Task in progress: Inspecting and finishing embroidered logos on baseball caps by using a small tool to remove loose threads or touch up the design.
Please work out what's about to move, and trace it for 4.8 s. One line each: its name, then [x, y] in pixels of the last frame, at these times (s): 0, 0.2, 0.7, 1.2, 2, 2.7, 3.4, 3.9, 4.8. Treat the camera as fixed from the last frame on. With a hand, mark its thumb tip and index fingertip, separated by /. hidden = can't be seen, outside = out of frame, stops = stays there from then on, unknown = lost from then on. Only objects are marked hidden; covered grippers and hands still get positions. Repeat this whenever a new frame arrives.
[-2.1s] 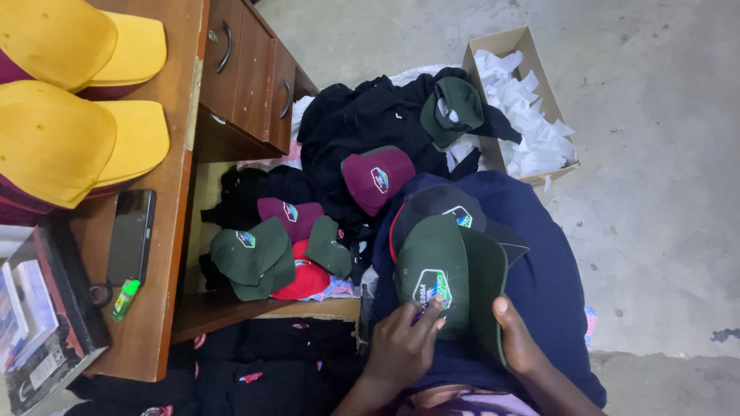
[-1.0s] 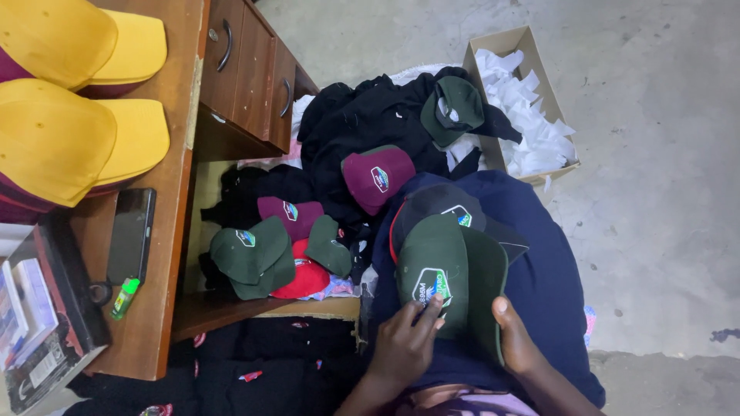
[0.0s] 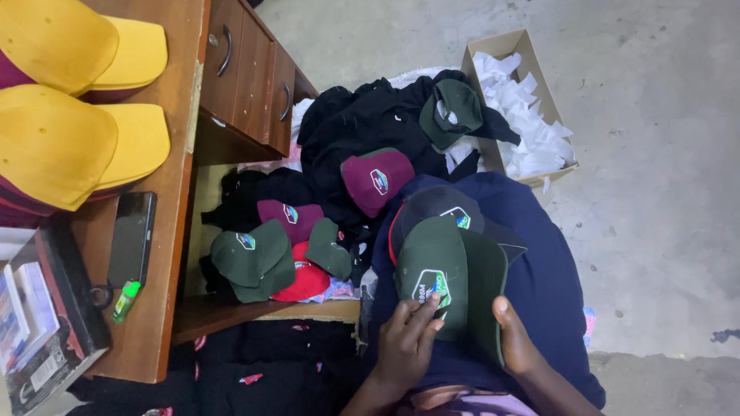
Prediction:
dark green embroidered baseball cap: [450, 282] [450, 282] [448, 282] [445, 284] [412, 234] [432, 314] [477, 310] [485, 321] [486, 339]
purple thread snips: [414, 314] [417, 317] [420, 318] [395, 344] [362, 314] [338, 293] [370, 283] [408, 310] [399, 327]
left hand: [437, 323]/[437, 297] [436, 323]/[434, 299] [436, 321]/[437, 302] [417, 352]/[436, 349] [416, 324]/[402, 301] [361, 287]/[373, 272] [396, 287]/[405, 275] [428, 313]/[437, 302] [412, 316]/[399, 318]
right hand: [501, 299]/[474, 278] [496, 302]/[469, 277] [486, 310]/[461, 281] [503, 349]/[469, 299] [439, 301]/[432, 277] [455, 295]/[509, 213] [519, 310]/[509, 273] [483, 297]/[470, 280] [505, 331]/[494, 309]

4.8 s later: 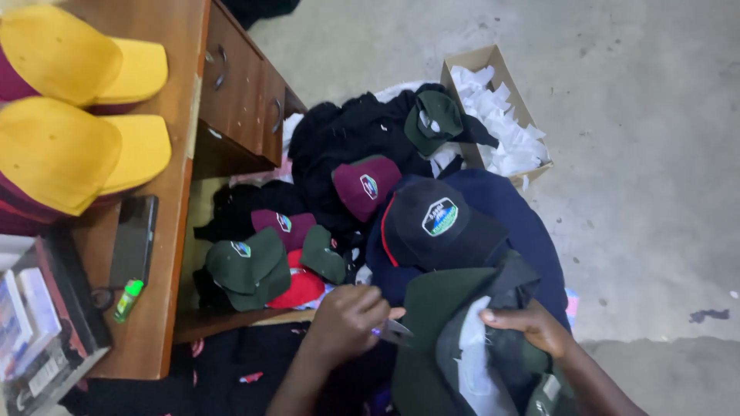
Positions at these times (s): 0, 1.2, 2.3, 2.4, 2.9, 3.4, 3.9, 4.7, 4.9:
dark green embroidered baseball cap: [474, 341] [479, 351] [480, 348] [481, 350] [485, 349] stops
purple thread snips: [387, 333] [432, 337] [420, 335] [426, 354] [431, 367] [436, 362] [440, 364] [431, 361] [432, 362]
left hand: [399, 322]/[386, 324] [449, 349]/[437, 307] [436, 352]/[443, 323] [446, 370]/[453, 340] [442, 383]/[448, 350] [445, 381]/[449, 349] [442, 378]/[451, 354] [440, 377]/[445, 349] [437, 377]/[444, 350]
right hand: [491, 332]/[479, 311] [471, 322]/[460, 313] [487, 350]/[473, 323] [488, 351]/[474, 324] [488, 352]/[477, 324] [491, 339]/[478, 321] [493, 345]/[481, 322] [497, 354]/[486, 327] [495, 351]/[484, 327]

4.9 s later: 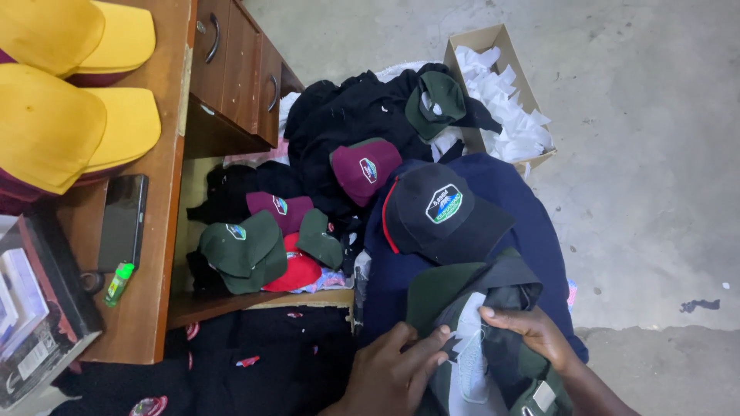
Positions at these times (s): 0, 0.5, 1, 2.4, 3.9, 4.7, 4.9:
purple thread snips: [432, 346] [432, 344] [432, 346] [423, 336] [418, 334] [420, 333] [435, 339]
right hand: [492, 336]/[482, 312] [492, 338]/[482, 314] [492, 344]/[484, 315] [489, 343]/[479, 314] [485, 344]/[476, 318] stops

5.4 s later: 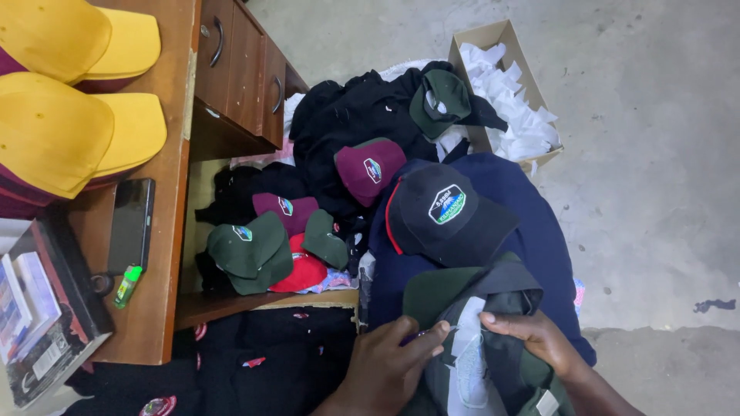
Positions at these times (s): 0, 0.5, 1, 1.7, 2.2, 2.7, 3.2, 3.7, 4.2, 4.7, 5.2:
dark green embroidered baseball cap: [482, 341] [484, 342] [482, 344] [480, 341] [482, 341] [476, 316] [484, 330] [489, 334] [489, 335] [491, 341] [482, 343]
purple thread snips: [424, 336] [423, 335] [429, 337] [426, 333] [428, 334] [431, 321] [448, 334] [453, 336] [457, 338] [407, 321] [426, 316]
left hand: [433, 349]/[447, 327] [433, 350]/[448, 326] [435, 351]/[449, 331] [430, 348]/[450, 325] [438, 352]/[451, 329] [446, 340]/[454, 310] [455, 349]/[459, 319] [459, 351]/[464, 322] [457, 356]/[468, 331] [432, 345]/[452, 326] [438, 341]/[450, 320]
right hand: [492, 339]/[480, 314] [491, 344]/[481, 315] [487, 333]/[475, 314] [490, 347]/[479, 322] [497, 333]/[483, 314] [500, 295]/[496, 279] [515, 315]/[498, 305] [514, 311]/[502, 299] [511, 303]/[494, 309] [495, 313]/[478, 298] [499, 334]/[484, 314]

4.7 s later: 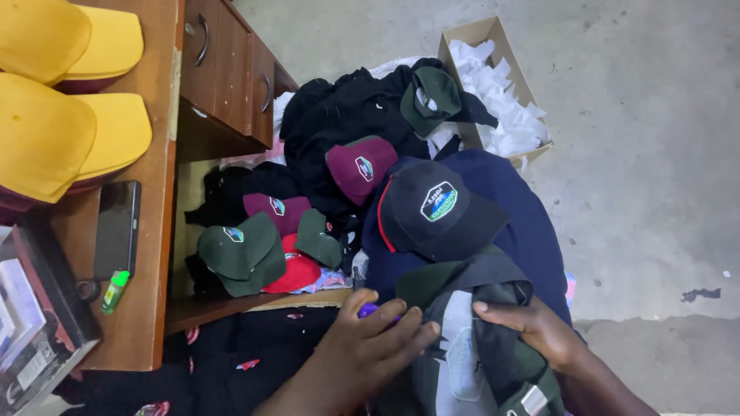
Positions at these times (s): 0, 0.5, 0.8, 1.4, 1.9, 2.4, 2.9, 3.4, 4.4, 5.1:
purple thread snips: [393, 321] [412, 315] [412, 310] [415, 312] [412, 311] [414, 319] [418, 319] [415, 319] [423, 332] [434, 334]
left hand: [419, 344]/[438, 324] [425, 340]/[436, 318] [426, 341]/[434, 317] [432, 336]/[436, 315] [430, 330]/[437, 314] [433, 343]/[436, 313] [436, 338]/[441, 308] [437, 341]/[441, 306] [438, 353]/[444, 320] [446, 358]/[451, 323]
right hand: [483, 309]/[466, 295] [488, 330]/[473, 309] [487, 328]/[473, 306] [494, 331]/[479, 313] [491, 330]/[478, 307] [513, 303]/[501, 290] [512, 315]/[498, 292] [508, 320]/[498, 294] stops

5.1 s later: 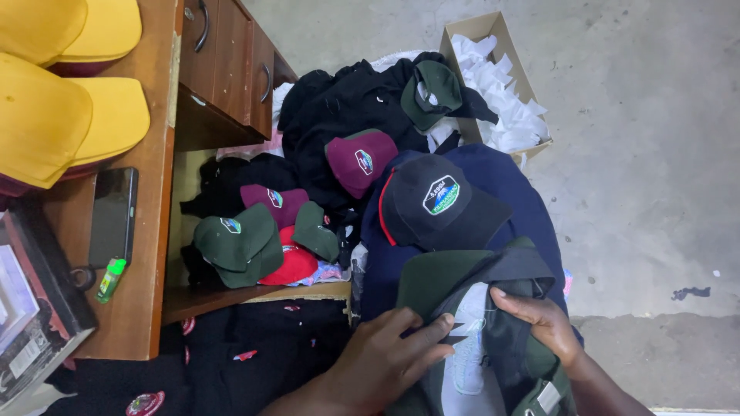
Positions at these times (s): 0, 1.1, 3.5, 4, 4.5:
dark green embroidered baseball cap: [481, 329] [478, 330] hidden hidden [464, 271]
purple thread snips: [434, 332] [429, 336] [416, 309] [422, 306] [431, 311]
left hand: [445, 356]/[451, 321] [443, 353]/[450, 330] [447, 312]/[440, 287] stops

